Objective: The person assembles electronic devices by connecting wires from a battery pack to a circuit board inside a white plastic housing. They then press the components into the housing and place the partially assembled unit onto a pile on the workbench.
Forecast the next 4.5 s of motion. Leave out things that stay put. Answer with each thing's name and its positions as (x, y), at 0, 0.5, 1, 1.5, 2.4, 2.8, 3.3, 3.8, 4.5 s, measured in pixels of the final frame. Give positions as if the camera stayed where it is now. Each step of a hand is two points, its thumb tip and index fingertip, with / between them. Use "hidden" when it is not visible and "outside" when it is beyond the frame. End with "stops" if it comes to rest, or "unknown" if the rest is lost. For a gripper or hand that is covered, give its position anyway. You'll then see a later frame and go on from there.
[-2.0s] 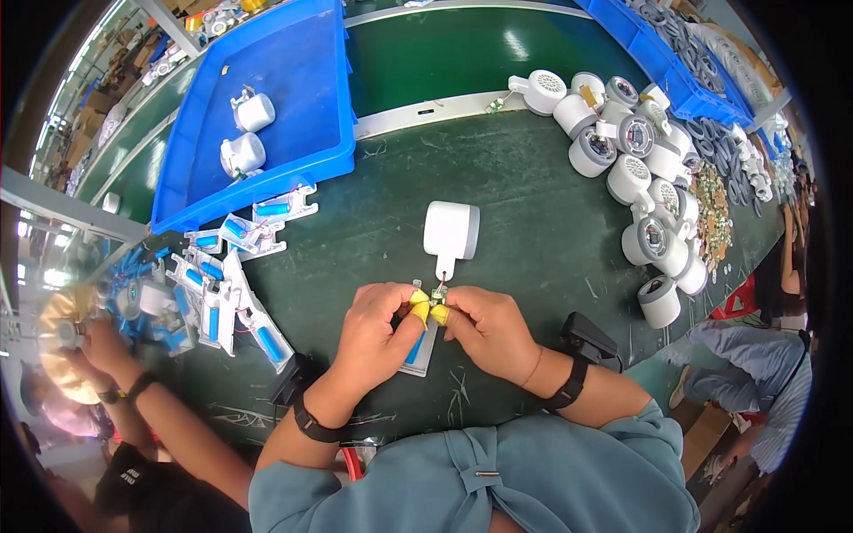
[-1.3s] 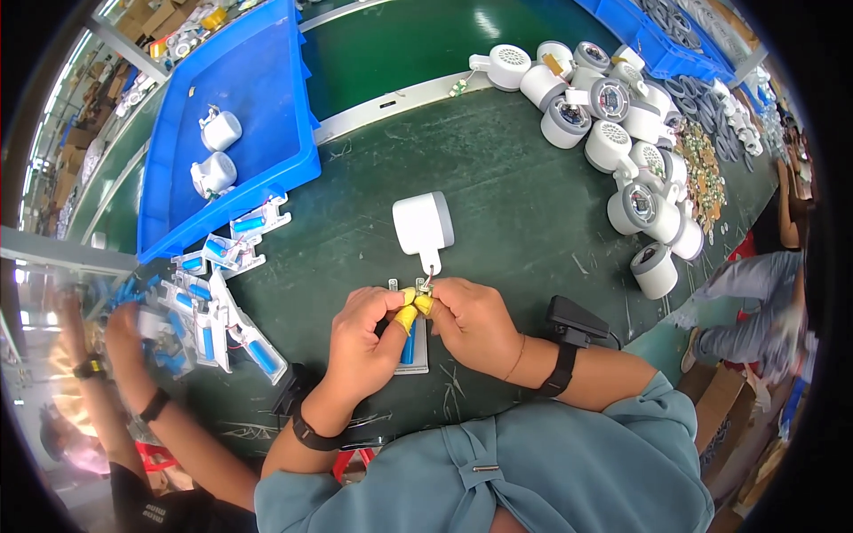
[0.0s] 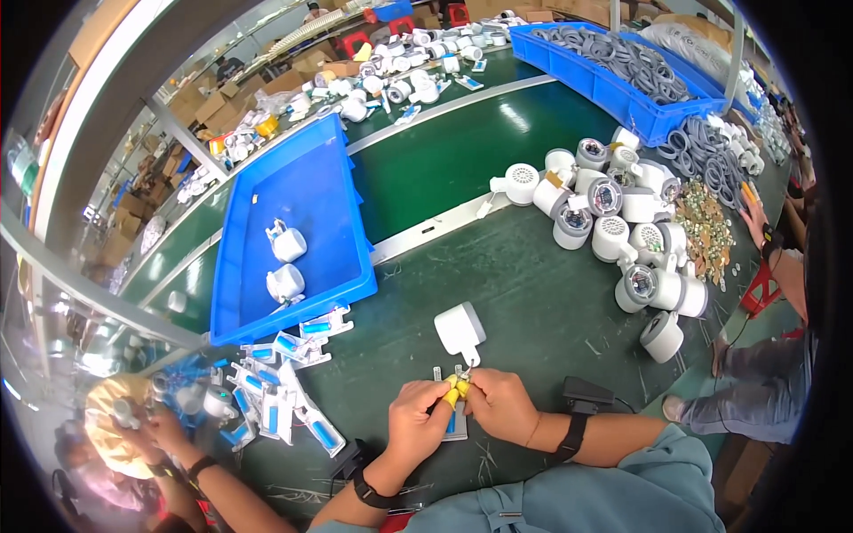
white fan head with circuit board: (460, 329) (452, 332) (461, 336) (455, 326) (461, 333) (454, 334) (400, 401) (459, 394) (259, 384)
white handle shell with blue battery: (454, 421) (442, 421) (443, 426) (454, 425) (420, 426) (417, 427) (385, 451) (404, 446) (244, 430)
left hand: (444, 399)/(446, 387) (434, 396)/(437, 381) (436, 402)/(440, 390) (435, 401)/(440, 383) (424, 402)/(429, 381) (418, 404)/(421, 382) (373, 429)/(376, 410) (404, 443)/(409, 414) (225, 407)/(224, 396)
right hand: (465, 389)/(466, 391) (452, 389)/(456, 390) (455, 394)/(460, 394) (461, 391)/(461, 391) (451, 404)/(445, 396) (443, 409)/(434, 401) (467, 406)/(450, 398) (454, 423)/(439, 361) (457, 414)/(442, 375)

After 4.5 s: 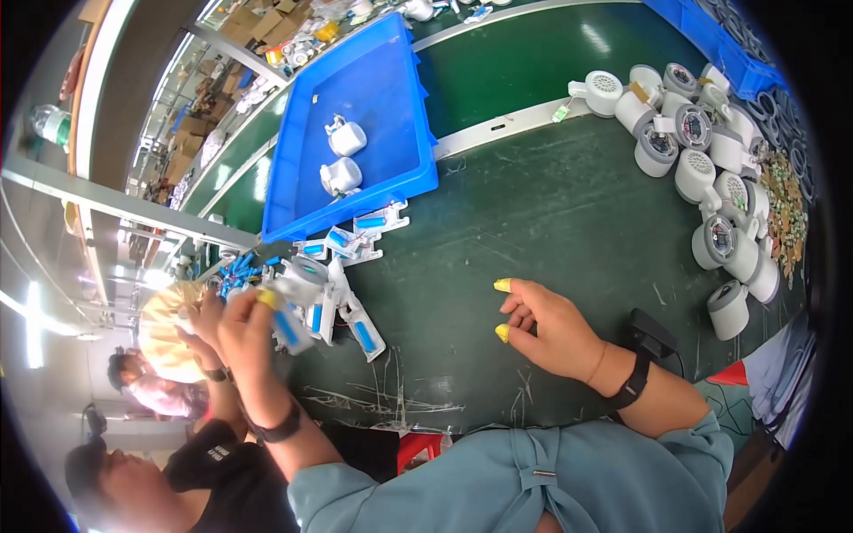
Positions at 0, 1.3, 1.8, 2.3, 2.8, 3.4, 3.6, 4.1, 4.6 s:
white fan head with circuit board: (301, 280) (247, 303) (247, 303) hidden hidden hidden hidden hidden hidden
white fan head with circuit board: (728, 310) (728, 310) (728, 310) (728, 310) (677, 294) (613, 275) (615, 275) (615, 275) (602, 270)
white handle shell with blue battery: hidden (596, 187) (596, 187) (600, 183) (597, 259) (548, 264) (548, 264) (548, 264) (563, 274)
white plastic handle shell: hidden (430, 364) (517, 308) stops
left hand: (267, 304)/(267, 292) (450, 332)/(434, 277) (446, 316)/(447, 280) (597, 175)/(587, 141) (572, 295)/(592, 264) (495, 314)/(495, 290) (497, 305)/(505, 265) (485, 303)/(482, 267) (537, 291)/(555, 264)
right hand: (506, 335)/(498, 287) (498, 401)/(470, 374) (528, 310)/(531, 280) (625, 347)/(629, 325) (663, 340)/(703, 296) (626, 339)/(639, 337) (628, 338)/(653, 288) (649, 288)/(671, 244) (638, 337)/(643, 316)

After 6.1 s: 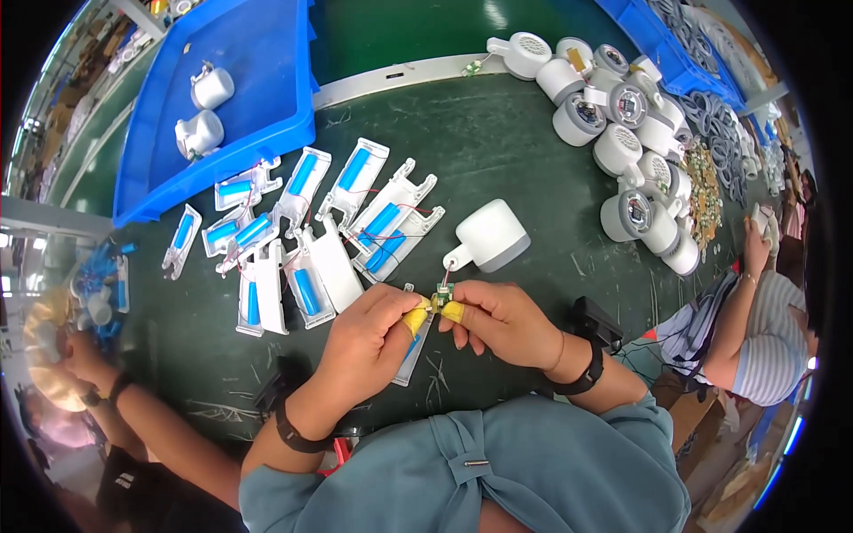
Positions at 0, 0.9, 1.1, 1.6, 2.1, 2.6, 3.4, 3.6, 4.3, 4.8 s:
white fan head with circuit board: (490, 237) (468, 256) (467, 257) (473, 250) (474, 243) (461, 248) (417, 329) (267, 352) (161, 341) (121, 333)
white handle shell with blue battery: (412, 350) hidden hidden (428, 360) (406, 341) (397, 351) (388, 405) (231, 428) (180, 390) (160, 371)
white handle shell with blue battery: (181, 239) (181, 239) (181, 239) (181, 239) (181, 239) (181, 239) (181, 239) (181, 239) (173, 241) (226, 335)
left hand: (406, 321)/(419, 300) (407, 340)/(413, 324) (407, 341)/(413, 324) (415, 336)/(422, 314) (413, 331)/(412, 295) (401, 319)/(408, 292) (382, 405)/(380, 376) (211, 382)/(220, 370) (172, 271)/(166, 268) (221, 354)/(214, 341)
right hand: (452, 308)/(439, 315) (447, 334)/(449, 331) (446, 336)/(438, 327) (444, 324)/(441, 312) (473, 318)/(481, 286) (457, 287)/(488, 220) (446, 353)/(442, 268) (449, 344)/(436, 285) (441, 314)/(434, 285) (640, 235)/(640, 203)

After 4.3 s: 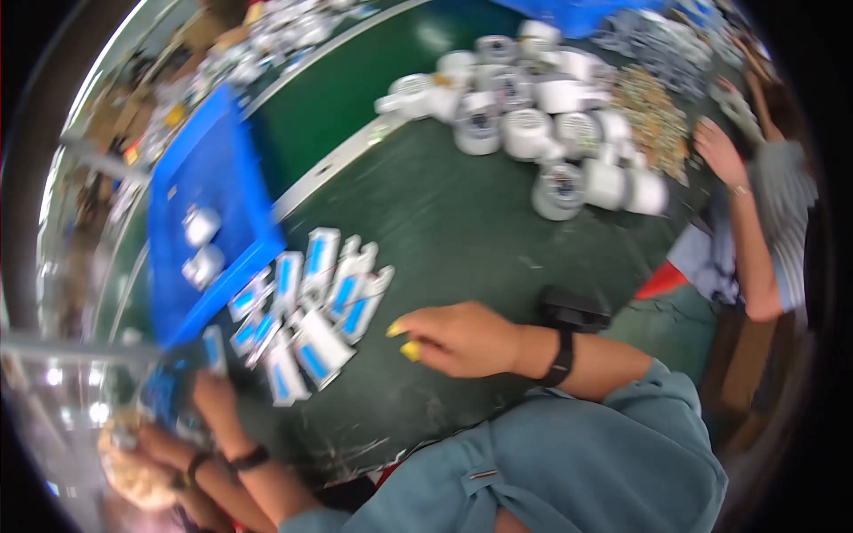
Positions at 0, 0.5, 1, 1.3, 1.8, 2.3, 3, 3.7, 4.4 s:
white fan head with circuit board: (215, 421) (187, 424) (187, 424) hidden hidden hidden hidden hidden hidden
white handle shell with blue battery: (242, 457) (227, 449) (227, 449) (227, 449) hidden hidden hidden hidden hidden
white fan head with circuit board: (576, 133) (576, 133) (571, 131) (550, 143) (502, 172) (447, 206) (421, 259) (420, 272) (399, 280)
white handle shell with blue battery: (213, 349) (269, 409) (288, 420) (281, 418) (382, 425) (407, 398) (407, 370) (397, 382) (407, 379)
left hand: (221, 373)/(215, 371) (272, 426)/(266, 418) (309, 451)/(308, 434) (320, 434)/(318, 424) (375, 411)/(374, 397) (397, 388)/(405, 373) (392, 353)/(394, 337) (393, 356)/(392, 338) (378, 358)/(385, 347)
right hand: (417, 350)/(402, 328) (582, 203)/(562, 175) (582, 139)/(574, 128) (571, 140)/(569, 131) (568, 149)/(565, 147) (445, 252)/(441, 261) (429, 336)/(420, 343) (422, 348)/(423, 353) (397, 356)/(404, 352)

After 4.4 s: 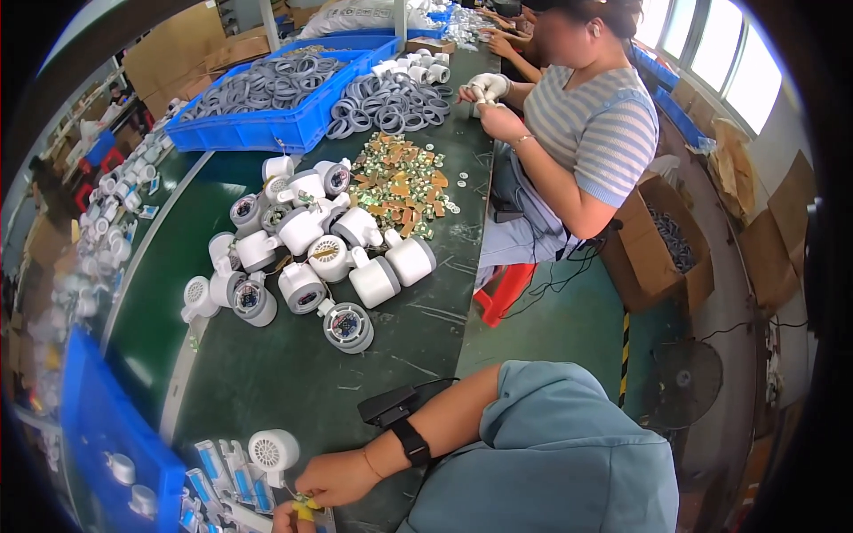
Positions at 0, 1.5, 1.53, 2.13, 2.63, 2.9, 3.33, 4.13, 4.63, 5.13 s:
white handle shell with blue battery: (324, 521) (338, 511) (335, 512) (331, 512) (329, 511) (329, 513) (333, 509) (310, 516) (322, 514) (332, 531)
left hand: (300, 515)/(301, 505) (324, 512)/(316, 500) stops
right hand: (316, 505)/(320, 499) (338, 494)/(337, 490) (337, 492)/(336, 489) (335, 487)/(331, 491) (333, 490)/(331, 490) (331, 491)/(326, 486) (335, 487)/(327, 483) (305, 468)/(268, 423) (305, 469)/(271, 429) (301, 474)/(266, 429)

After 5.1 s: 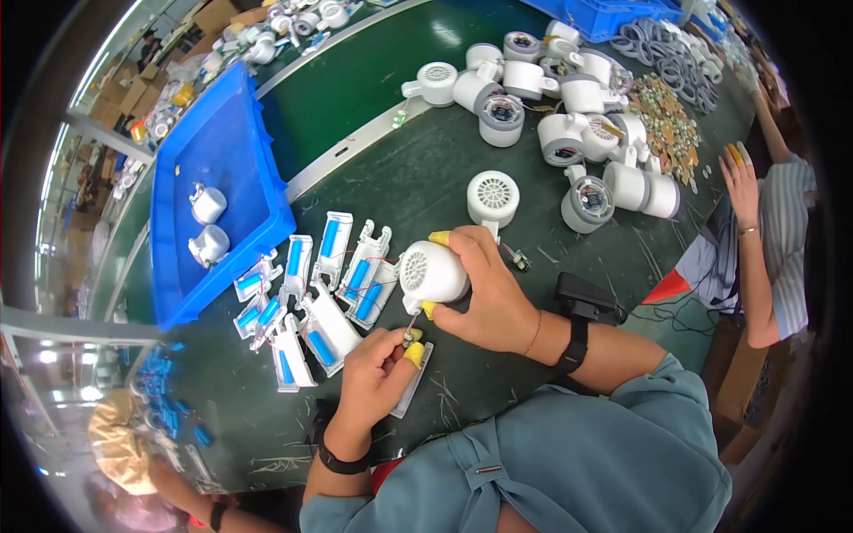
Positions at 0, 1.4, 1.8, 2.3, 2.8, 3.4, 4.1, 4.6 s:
white fan head with circuit board: (433, 273) (175, 397) stops
white handle shell with blue battery: (411, 382) (208, 428) stops
white fan head with circuit board: (492, 200) (495, 197) (469, 262) (463, 265) (465, 264) (463, 267) (456, 269) (448, 266)
white handle shell with blue battery: (299, 353) (299, 353) (279, 356) (317, 336) (268, 323) (331, 352) stops
white handle shell with blue battery: (332, 244) (332, 244) (332, 244) (332, 244) (332, 244) (339, 224) (333, 258) (289, 244)
left hand: (413, 355)/(414, 334) (247, 396)/(232, 382) (266, 374)/(257, 357) (286, 369)/(288, 348) (256, 362)/(250, 345) (334, 266)/(346, 233) (330, 249)/(338, 229) (259, 270)/(257, 247)
right hand: (434, 306)/(442, 238) (525, 271)/(518, 249) (461, 325)/(450, 320) (459, 332)/(443, 324) (461, 330)/(446, 323) (456, 332)/(446, 327) (448, 334)/(442, 333) (443, 330)/(436, 330)

